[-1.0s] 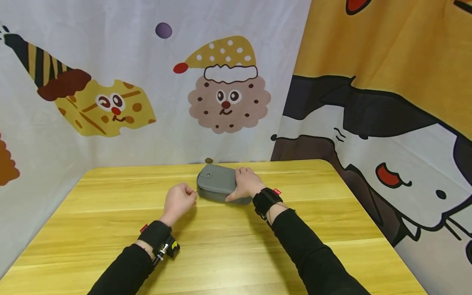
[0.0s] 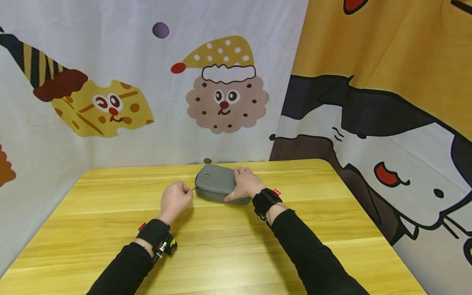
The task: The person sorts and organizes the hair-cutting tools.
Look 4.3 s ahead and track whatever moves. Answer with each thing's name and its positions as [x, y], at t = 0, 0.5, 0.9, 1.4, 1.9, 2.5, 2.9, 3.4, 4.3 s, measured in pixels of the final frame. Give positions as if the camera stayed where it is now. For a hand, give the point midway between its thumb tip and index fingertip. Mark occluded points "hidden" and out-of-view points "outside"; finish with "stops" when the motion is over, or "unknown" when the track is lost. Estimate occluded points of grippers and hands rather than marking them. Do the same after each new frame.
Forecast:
left hand: [189, 194] [188, 192] [186, 187] [188, 182] [189, 180] [189, 184] [190, 187] [191, 191] [195, 198]

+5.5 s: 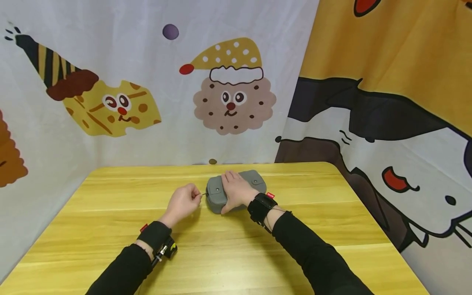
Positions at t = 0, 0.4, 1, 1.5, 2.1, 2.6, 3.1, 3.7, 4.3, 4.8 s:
left hand: [200, 198] [201, 199] [206, 203] [205, 202] [202, 195] [203, 189] [205, 184] [209, 180] [208, 181] [206, 184]

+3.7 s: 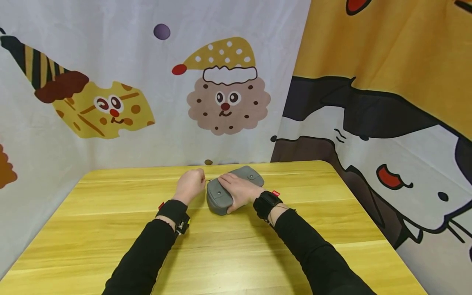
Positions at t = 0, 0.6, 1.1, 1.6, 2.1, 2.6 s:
right hand: [223, 196] [222, 195] [221, 195] [216, 191] [214, 187] [220, 189]

